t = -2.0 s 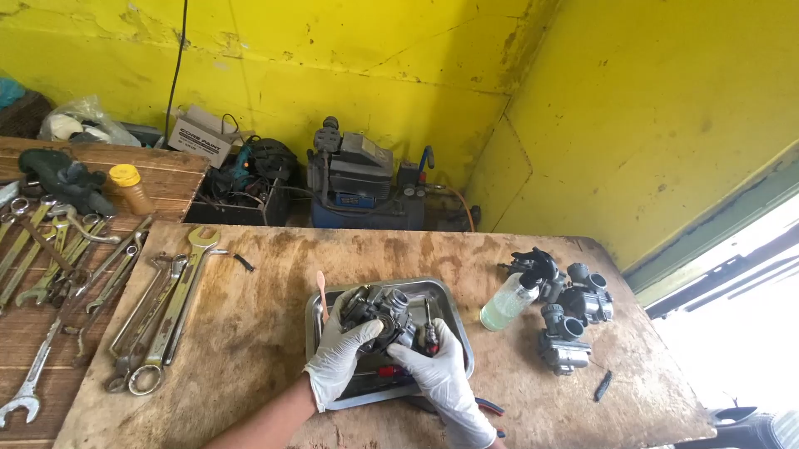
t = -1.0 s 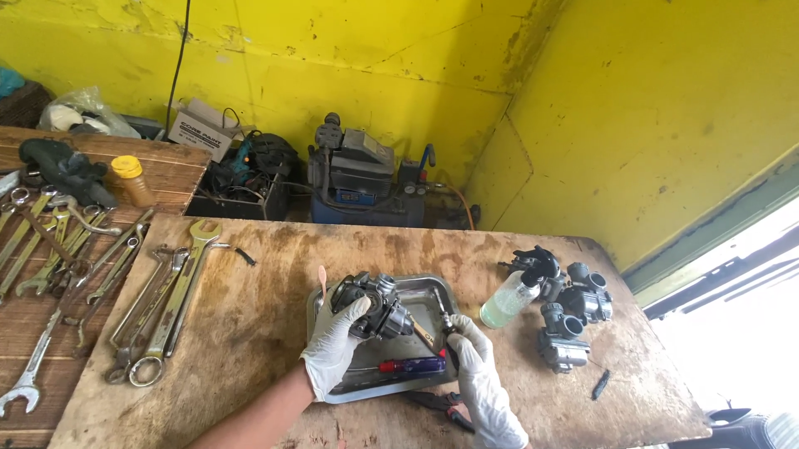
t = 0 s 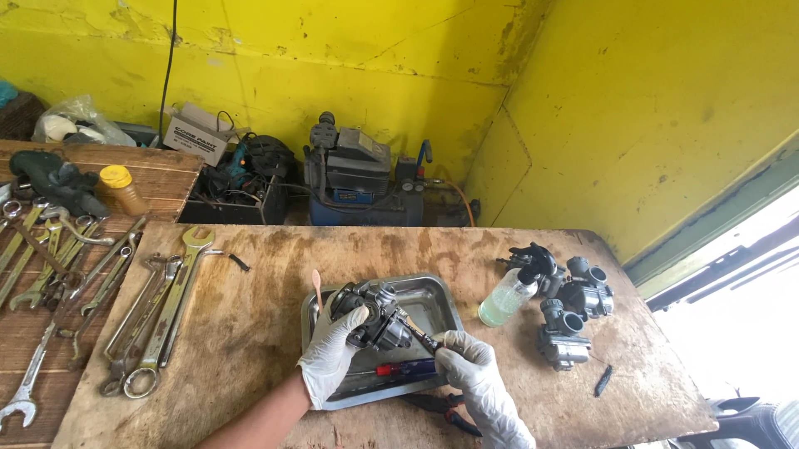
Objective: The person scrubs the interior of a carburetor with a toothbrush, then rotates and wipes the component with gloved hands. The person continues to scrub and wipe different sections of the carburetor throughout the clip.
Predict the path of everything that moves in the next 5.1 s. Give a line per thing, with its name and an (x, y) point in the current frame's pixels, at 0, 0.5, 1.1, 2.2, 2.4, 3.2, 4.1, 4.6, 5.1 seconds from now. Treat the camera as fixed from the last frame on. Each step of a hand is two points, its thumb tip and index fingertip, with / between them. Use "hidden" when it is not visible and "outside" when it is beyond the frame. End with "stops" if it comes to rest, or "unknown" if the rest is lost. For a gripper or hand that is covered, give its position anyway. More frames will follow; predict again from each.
left hand: (364, 309)/(354, 282) (369, 314)/(357, 288) (368, 313)/(355, 283) (373, 319)/(359, 288) (376, 325)/(362, 289) (371, 321)/(315, 272) (351, 311)/(359, 279) (354, 314)/(362, 286) (359, 321)/(316, 274)
right hand: (439, 352)/(444, 369) (432, 355)/(424, 342) (429, 352)/(435, 339) (403, 337)/(417, 315) (388, 349)/(391, 328) (392, 350)/(408, 331) (439, 358)/(426, 340) (423, 360)/(420, 345) (427, 360)/(418, 349)

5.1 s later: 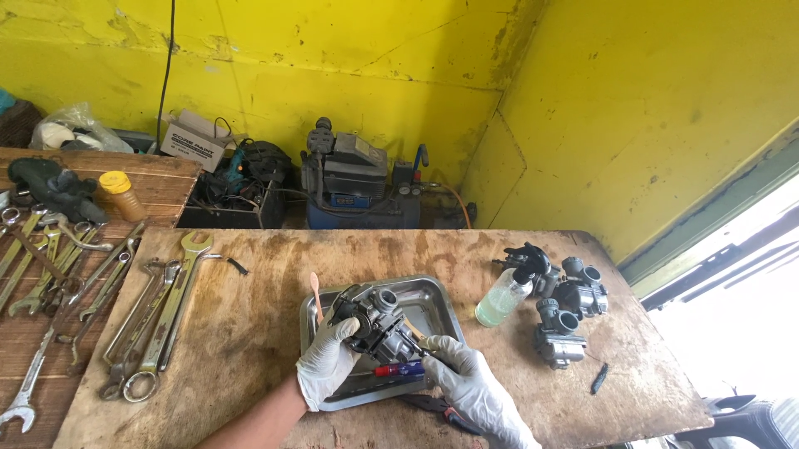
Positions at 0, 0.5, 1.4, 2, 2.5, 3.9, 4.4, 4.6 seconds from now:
screwdriver with black and red handle: (431, 355) (434, 353) hidden hidden hidden (453, 340) (437, 329) (430, 324)
left hand: (357, 322)/(314, 276) (363, 324)/(361, 286) (366, 322)/(312, 274) (367, 324)/(363, 288) (366, 319)/(358, 286) (356, 307)/(311, 275) stops
right hand: (424, 360)/(415, 349) (431, 354)/(422, 344) (376, 366)/(396, 321) (387, 358)/(392, 331) (386, 352)/(395, 330) (453, 349)/(443, 334) (428, 299)/(422, 296) (412, 326)/(406, 313)

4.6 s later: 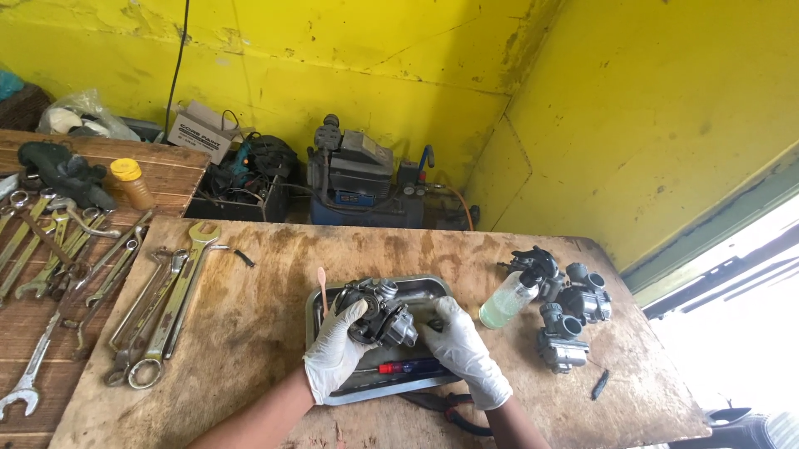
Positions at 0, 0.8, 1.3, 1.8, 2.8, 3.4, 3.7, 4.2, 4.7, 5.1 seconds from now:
screwdriver with black and red handle: (436, 324) (438, 314) (413, 355) (408, 351) (406, 353) (413, 364) (395, 352) (403, 358) (405, 361) (415, 351)
left hand: (362, 304)/(319, 270) (355, 294)/(317, 267) (353, 289)/(323, 266) (354, 292)/(319, 266) (358, 293)/(319, 265) (359, 296)/(319, 266) (369, 303)/(365, 293) (370, 305)/(365, 286) (370, 307)/(351, 269) (368, 306)/(343, 277)
right hand: (417, 325)/(412, 312) (435, 333)/(427, 320) (417, 363)/(410, 366) (415, 352)/(417, 371) (413, 356)/(407, 346) (399, 364)/(414, 335) (391, 356)/(406, 306) (395, 354)/(409, 310) (395, 354)/(412, 313) (393, 346)/(404, 304)

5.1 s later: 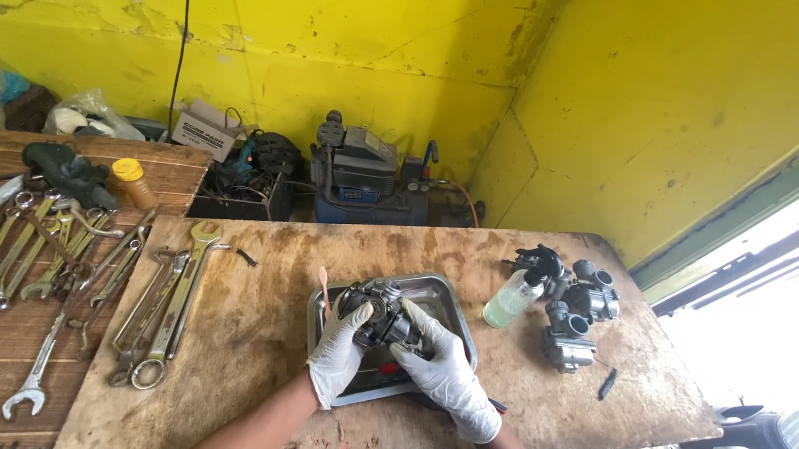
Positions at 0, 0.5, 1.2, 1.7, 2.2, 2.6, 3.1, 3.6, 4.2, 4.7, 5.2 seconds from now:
screwdriver with black and red handle: (417, 352) (422, 345) (402, 360) (407, 353) (412, 355) (413, 358) (411, 355) (412, 361) (408, 354) (400, 348) (399, 349)
left hand: (368, 306)/(344, 277) (370, 307)/(342, 269) (364, 303)/(317, 267) (364, 302)/(317, 268) (364, 301)/(317, 268) (368, 305)/(320, 269) (369, 306)/(338, 269) (371, 306)/(324, 268) (371, 306)/(321, 269) stops
right hand: (394, 347)/(406, 304) (391, 345)/(410, 301) (417, 362)/(397, 343) (418, 355)/(408, 348) (415, 360)/(414, 353) (415, 363)/(412, 348) (412, 363)/(416, 353) (408, 360)/(413, 353) (411, 360)/(413, 355) (408, 362)/(410, 356) (414, 353)/(411, 358)

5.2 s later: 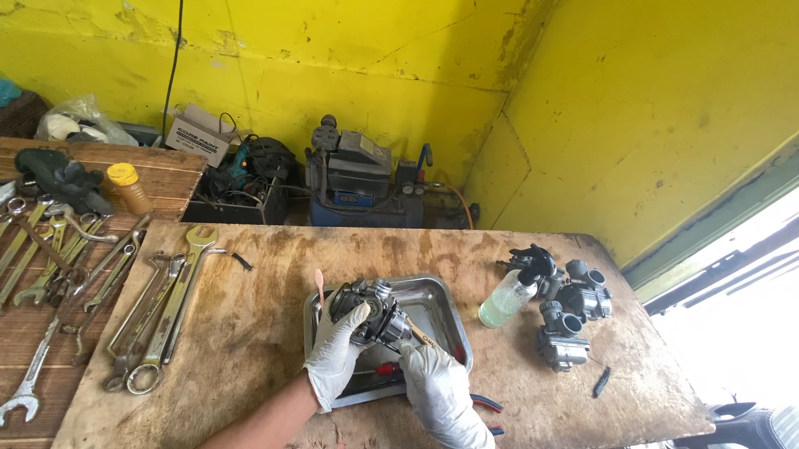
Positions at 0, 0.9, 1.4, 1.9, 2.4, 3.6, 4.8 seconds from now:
screwdriver with black and red handle: (396, 350) (393, 350) (395, 350) (439, 317) (449, 356) (418, 364) (421, 372)
left hand: (365, 306)/(314, 272) (368, 309)/(341, 278) (368, 308)/(334, 277) (363, 304)/(315, 271) stops
right hand: (411, 354)/(408, 360) (397, 358)/(407, 368) (400, 353)/(400, 353) (433, 324)/(434, 319) (443, 370)/(435, 346) (422, 371)/(414, 359) (433, 375)/(410, 359)

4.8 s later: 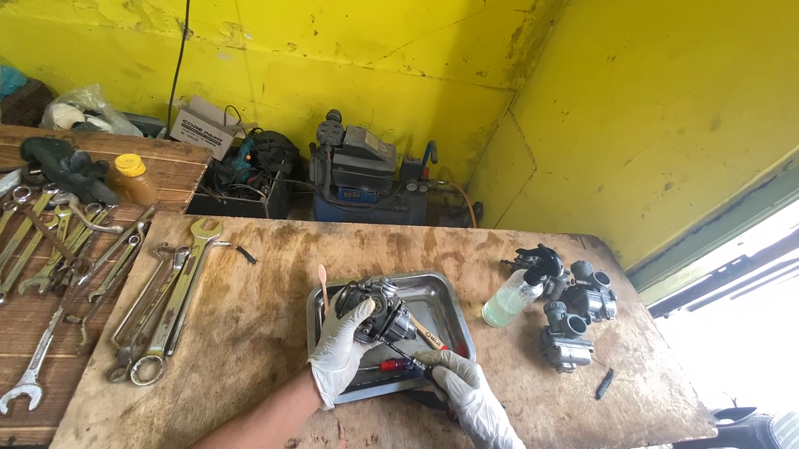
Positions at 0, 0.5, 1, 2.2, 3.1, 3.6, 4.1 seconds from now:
carburetor body with tan float: (371, 307) (370, 306) (374, 312) (361, 296) stops
gray metal carburetor float bowl: (399, 326) (399, 325) (402, 331) (425, 313) (429, 313) (419, 309) (419, 301)
screwdriver with black and red handle: (424, 369) (444, 373) (446, 325) (458, 305) (454, 301) (441, 294) (458, 306)
left hand: (370, 303)/(318, 270) (370, 302)/(319, 269) (375, 307)/(365, 290) (351, 288)/(318, 263) (350, 286)/(321, 264) (347, 278)/(345, 277) (351, 279)/(349, 278)
right hand: (436, 372)/(414, 356) (425, 376)/(427, 374) (415, 336)/(432, 343) (439, 314)/(447, 317) (447, 304)/(441, 316) (424, 305)/(441, 310) (445, 317)/(461, 324)

